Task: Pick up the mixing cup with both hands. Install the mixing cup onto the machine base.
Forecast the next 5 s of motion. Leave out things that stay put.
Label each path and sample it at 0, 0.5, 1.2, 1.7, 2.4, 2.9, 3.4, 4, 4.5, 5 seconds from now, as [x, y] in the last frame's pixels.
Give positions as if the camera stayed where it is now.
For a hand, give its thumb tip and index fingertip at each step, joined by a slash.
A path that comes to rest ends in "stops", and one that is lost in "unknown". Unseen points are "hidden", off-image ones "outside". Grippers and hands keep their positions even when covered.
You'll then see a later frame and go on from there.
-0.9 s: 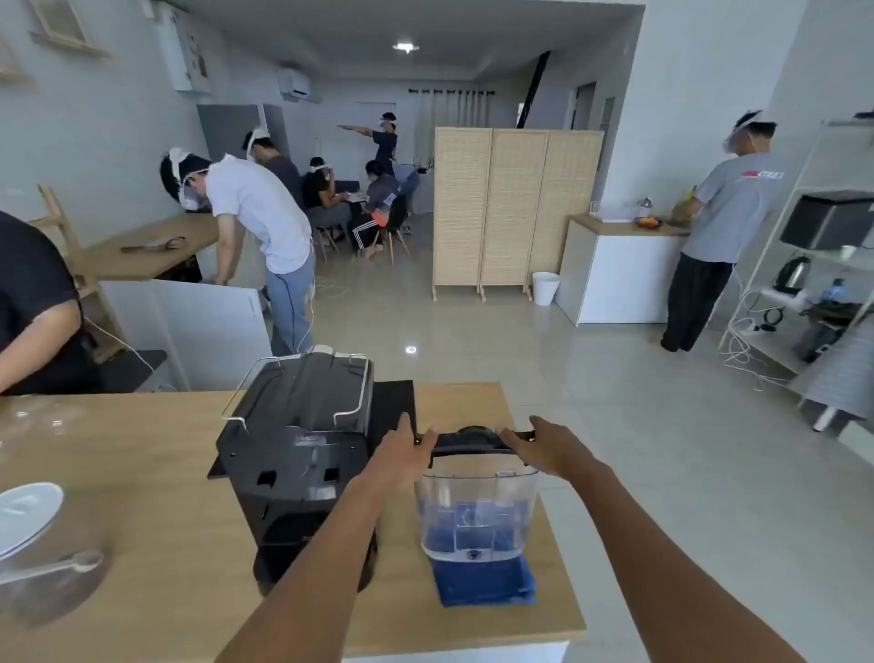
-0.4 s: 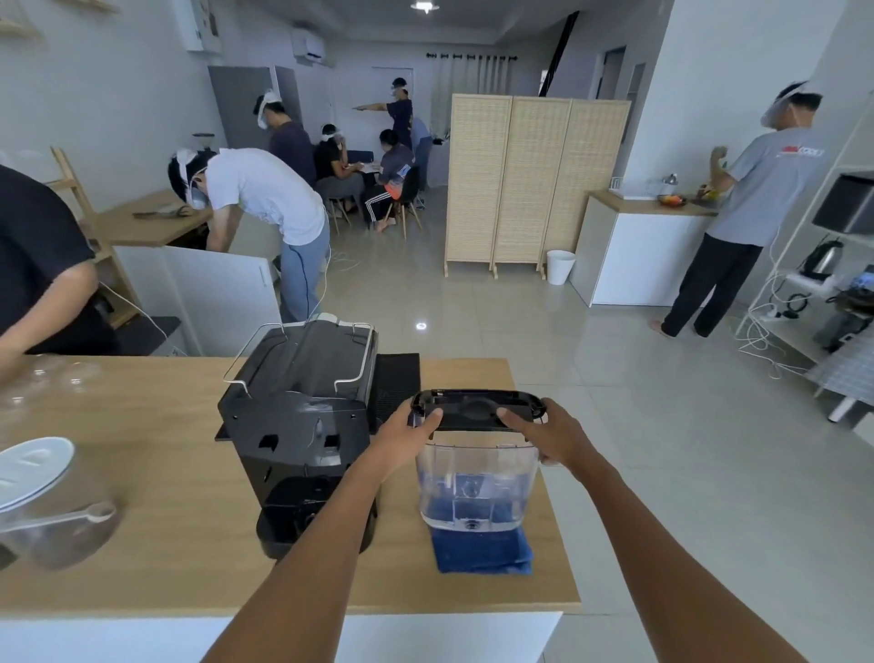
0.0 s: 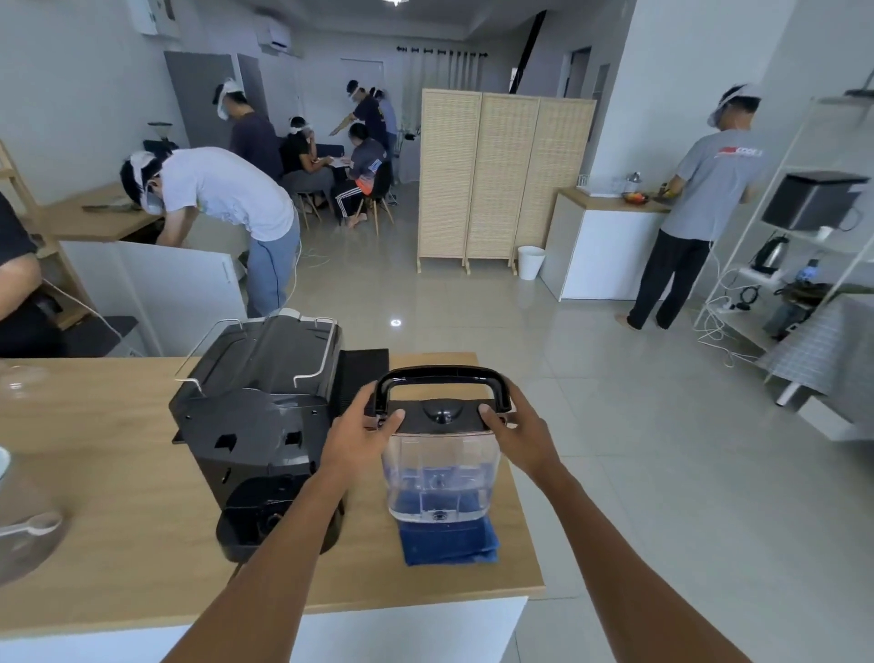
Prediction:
clear mixing cup with black lid: [441, 455] [444, 457] [444, 457] [443, 460] [444, 459] [442, 457] [391, 445] [291, 449] [274, 459] [272, 464]
left hand: [404, 413]/[384, 384] [398, 400]/[382, 376] [407, 417]/[390, 380] [409, 419]/[395, 388] [429, 465]/[396, 392] [417, 458]/[388, 392] [346, 454]/[294, 374] [223, 459]/[165, 381] [199, 454]/[152, 387] [201, 455]/[154, 395]
right hand: [482, 407]/[497, 377] [495, 398]/[502, 369] [506, 391]/[496, 381] [480, 421]/[493, 389] [473, 469]/[496, 402] [468, 465]/[492, 400] [420, 457]/[450, 365] [299, 458]/[344, 361] [268, 452]/[329, 377] [270, 458]/[321, 385]

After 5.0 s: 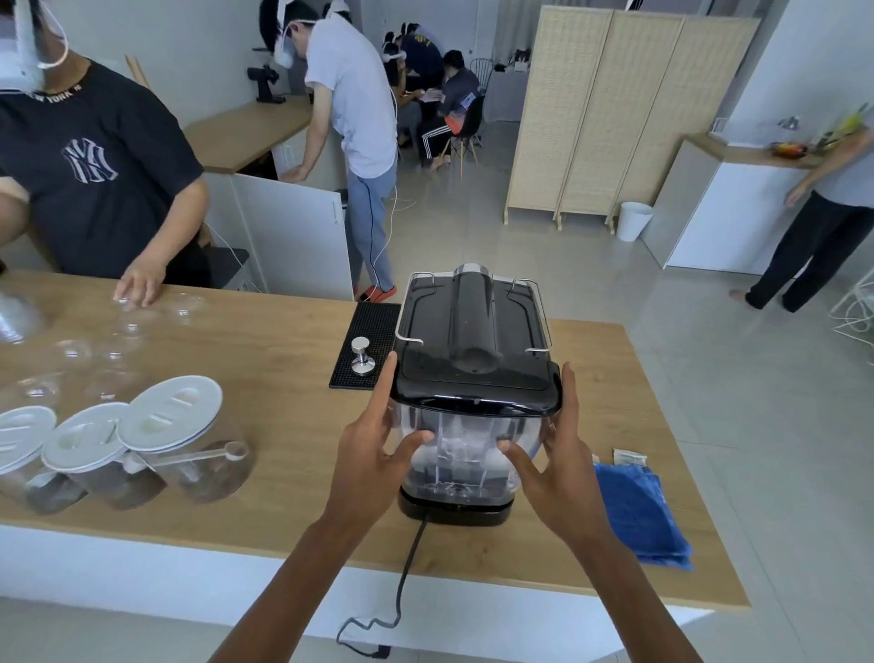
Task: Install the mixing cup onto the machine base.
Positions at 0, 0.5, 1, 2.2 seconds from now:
left hand: [429, 424]/[385, 354] [425, 436]/[384, 371] [418, 446]/[379, 382] [394, 549]/[370, 509]
right hand: [500, 437]/[566, 366] [498, 445]/[560, 382] [495, 450]/[562, 382] [512, 553]/[538, 515]

